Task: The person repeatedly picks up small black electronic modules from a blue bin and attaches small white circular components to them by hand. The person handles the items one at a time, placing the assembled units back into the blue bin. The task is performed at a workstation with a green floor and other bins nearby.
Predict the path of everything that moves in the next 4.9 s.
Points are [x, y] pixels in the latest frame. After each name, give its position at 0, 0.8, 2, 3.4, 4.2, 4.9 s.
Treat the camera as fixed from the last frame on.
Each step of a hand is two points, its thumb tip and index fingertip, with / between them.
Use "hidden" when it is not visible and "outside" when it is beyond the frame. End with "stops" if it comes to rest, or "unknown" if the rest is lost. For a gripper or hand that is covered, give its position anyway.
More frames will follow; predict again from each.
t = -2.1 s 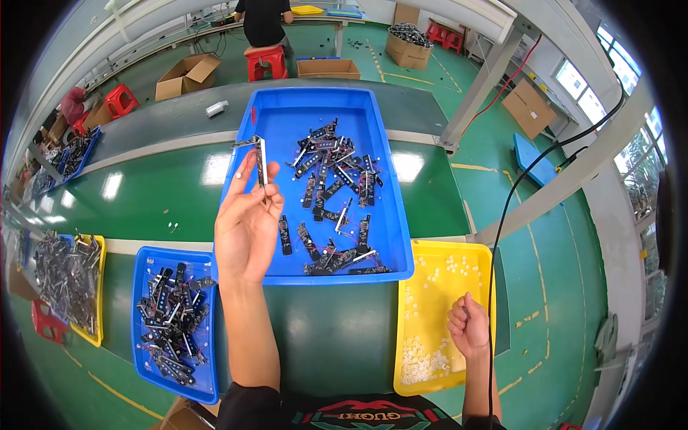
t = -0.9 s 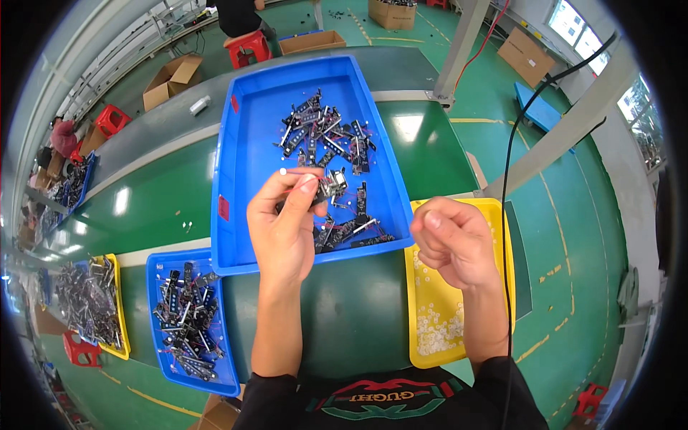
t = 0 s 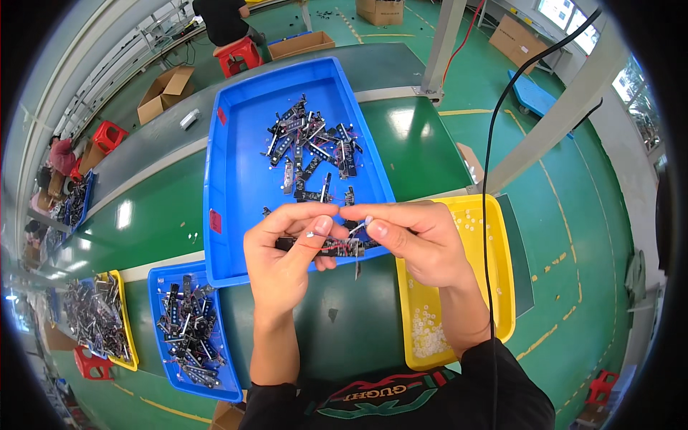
black electronic module: [317, 246] [314, 241] [325, 260] hidden hidden hidden
small white cap: [369, 220] [375, 211] [359, 231] hidden hidden hidden
left hand: [324, 219]/[328, 206] [337, 225]/[325, 202] [348, 239]/[347, 225] [162, 319]/[166, 324] [166, 308]/[163, 311] [211, 303]/[203, 291]
right hand: [374, 221]/[352, 209] [379, 220]/[368, 204] [364, 236]/[358, 210] [424, 143]/[430, 167] [435, 141]/[429, 145] [436, 139]/[435, 155]

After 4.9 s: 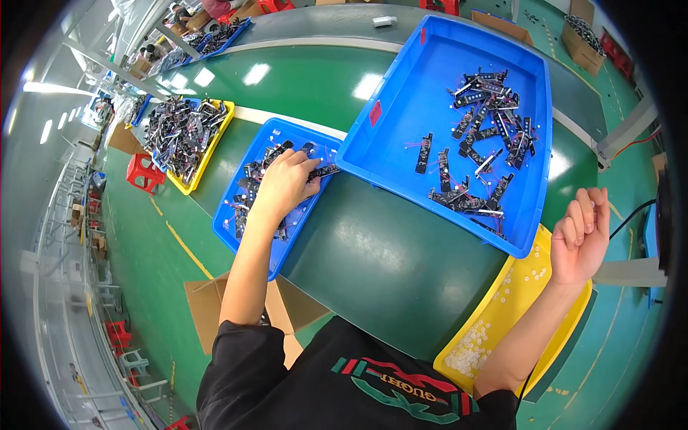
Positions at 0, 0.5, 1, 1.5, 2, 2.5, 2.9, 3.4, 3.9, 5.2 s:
black electronic module: [424, 153] [424, 153] [420, 143] [421, 141] [411, 139] [469, 114] [515, 166] [502, 157] [508, 166] [515, 206]
handful of small white caps: hidden hidden [568, 214] [573, 217] [573, 222] [573, 228] [572, 233] [571, 242] hidden [564, 253]
small white cap: hidden hidden hidden hidden hidden [566, 183] [571, 201] [547, 214] [536, 227] [531, 245]
left hand: [316, 180]/[316, 165] [307, 179]/[301, 173] [422, 155]/[416, 130] [420, 159]/[416, 132] [421, 144]/[413, 138] [460, 101]/[480, 99] [511, 164]/[524, 129] [505, 173]/[509, 114] [527, 190]/[517, 127] [532, 243]/[536, 175]
right hand: [603, 194]/[598, 204] [596, 197]/[591, 179] [581, 187]/[564, 170] [577, 202]/[568, 178] [578, 195]/[574, 173] [574, 188]/[564, 175] [580, 200]/[563, 191] [549, 218]/[546, 201] [531, 227]/[542, 211] [531, 249]/[536, 227]

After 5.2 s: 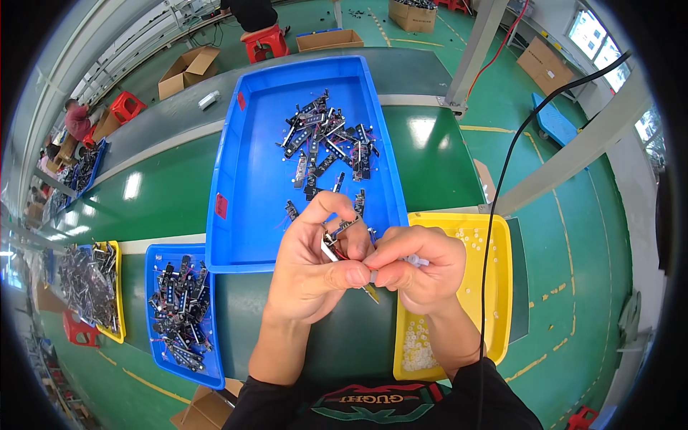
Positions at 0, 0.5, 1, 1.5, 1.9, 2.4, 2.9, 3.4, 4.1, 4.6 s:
black electronic module: [339, 253] [334, 253] [319, 262] [171, 261] hidden hidden hidden hidden hidden hidden
black electronic module: [291, 211] [291, 211] [291, 211] [291, 211] [291, 211] [291, 211] [284, 208] [301, 170] [350, 220] [364, 246]
handful of small white caps: [416, 260] [414, 249] [424, 254] [434, 199] [432, 203] [430, 208] [430, 214] hidden hidden hidden
small white cap: hidden hidden hidden hidden hidden hidden [437, 199] [416, 217] [379, 247] [401, 269]
left hand: [366, 280]/[347, 210] [379, 279]/[355, 219] [364, 277]/[336, 229] [192, 253]/[177, 242] [187, 256]/[184, 243] [290, 215]/[275, 201] [278, 202]/[273, 184] [307, 188]/[311, 166] [368, 247]/[337, 208] [387, 274]/[346, 231]
right hand: [375, 280]/[370, 258] [385, 274]/[381, 252] [384, 266]/[386, 247] [437, 166]/[417, 156] [422, 170]/[399, 159] [446, 166]/[439, 216] [442, 182]/[437, 218] [375, 229]/[349, 214] [379, 245]/[383, 213] [375, 289]/[387, 243]

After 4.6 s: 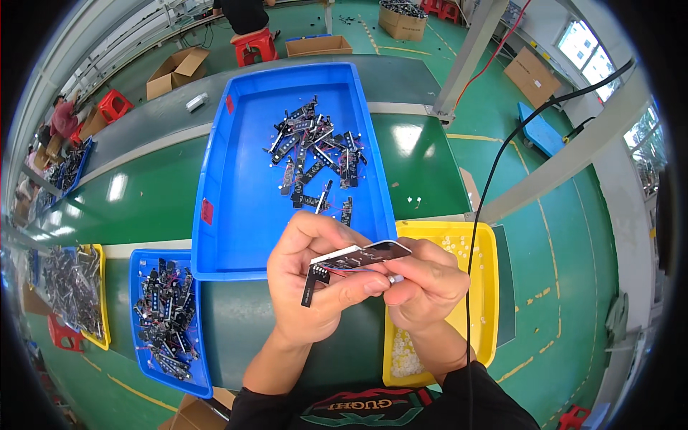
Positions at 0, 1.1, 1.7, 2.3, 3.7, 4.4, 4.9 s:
black electronic module: [358, 256] [343, 253] [330, 224] [138, 262] hidden hidden hidden
black electronic module: hidden hidden hidden hidden [308, 233] [282, 191] [295, 185]
small white cap: [394, 278] [376, 273] hidden hidden hidden hidden hidden
left hand: [381, 284]/[340, 241] [366, 277]/[326, 237] [344, 241]/[313, 212] [149, 265]/[137, 254] [314, 241]/[306, 220] [276, 186]/[264, 179] [290, 195]/[288, 172]
right hand: [368, 299]/[381, 253] [362, 288]/[370, 255] [366, 252]/[368, 232] [392, 179]/[397, 204] [395, 177]/[379, 180] [373, 192]/[354, 182] [370, 203]/[356, 196]

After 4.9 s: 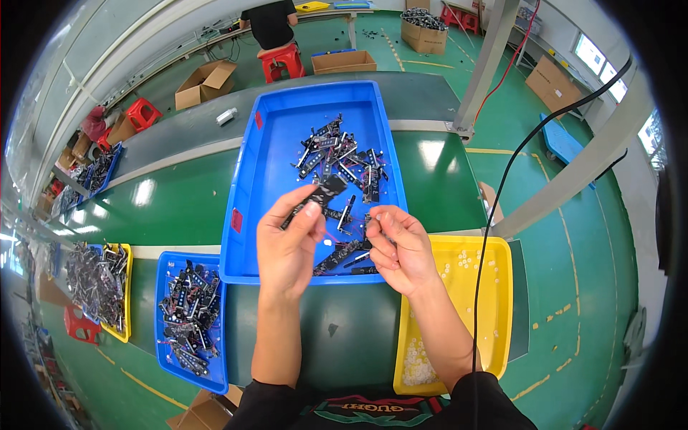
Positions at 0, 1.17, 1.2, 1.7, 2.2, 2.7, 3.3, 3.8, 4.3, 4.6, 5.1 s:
black electronic module: [317, 199] [347, 251] [347, 251] [339, 254] [334, 238] [349, 260] [351, 229] [303, 218] [238, 204] [215, 212] [178, 228]
small white cap: [378, 217] [380, 246] [380, 246] [375, 247] [370, 244] [364, 250] [385, 237] [337, 226] [257, 209] [234, 218] hidden
left hand: [313, 207]/[311, 187] [364, 252]/[324, 237] [365, 252]/[322, 237] [361, 251]/[325, 240] [354, 250]/[310, 218] [355, 252]/[335, 259] [369, 258]/[332, 209] [330, 231]/[290, 187] [256, 214]/[229, 179] [237, 222]/[204, 184] [194, 233]/[165, 215]
right hand: [385, 217]/[373, 210] [388, 252]/[388, 243] [387, 252]/[388, 243] [381, 254]/[385, 246] [379, 251]/[376, 232] [369, 258]/[368, 238] [386, 239]/[381, 232] [390, 212]/[382, 228] [392, 206]/[397, 228] [390, 211]/[394, 226] [379, 211]/[363, 209]

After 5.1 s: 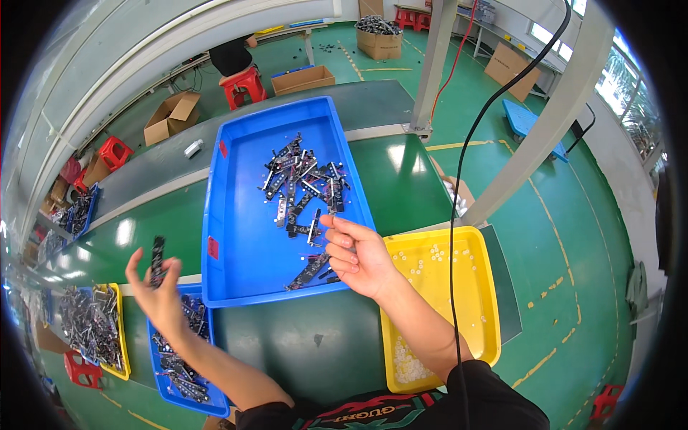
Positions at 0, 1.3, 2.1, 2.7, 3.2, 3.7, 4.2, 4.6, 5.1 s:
black electronic module: [158, 261] [193, 301] stops
black electronic module: [307, 272] [307, 272] [315, 268] [300, 264] [276, 271] [263, 252] [283, 259] [284, 281] [286, 286]
small white cap: hidden hidden hidden [327, 232] [320, 244] [320, 237] [318, 254] [322, 259] [322, 259]
left hand: [173, 264]/[145, 250] [282, 263]/[266, 239] [319, 280]/[310, 247] [297, 274]/[294, 259] [291, 246]/[287, 237] [272, 259]/[270, 232] [304, 258]/[292, 238] [305, 266]/[289, 255] [311, 269]/[294, 259]
right hand: [340, 221]/[324, 221] [356, 206]/[352, 228] [341, 228]/[326, 224] [336, 231]/[324, 225] [329, 244]/[316, 236] [328, 236]/[317, 230] [327, 255]/[320, 245] [331, 264]/[329, 253] [330, 264]/[328, 253]

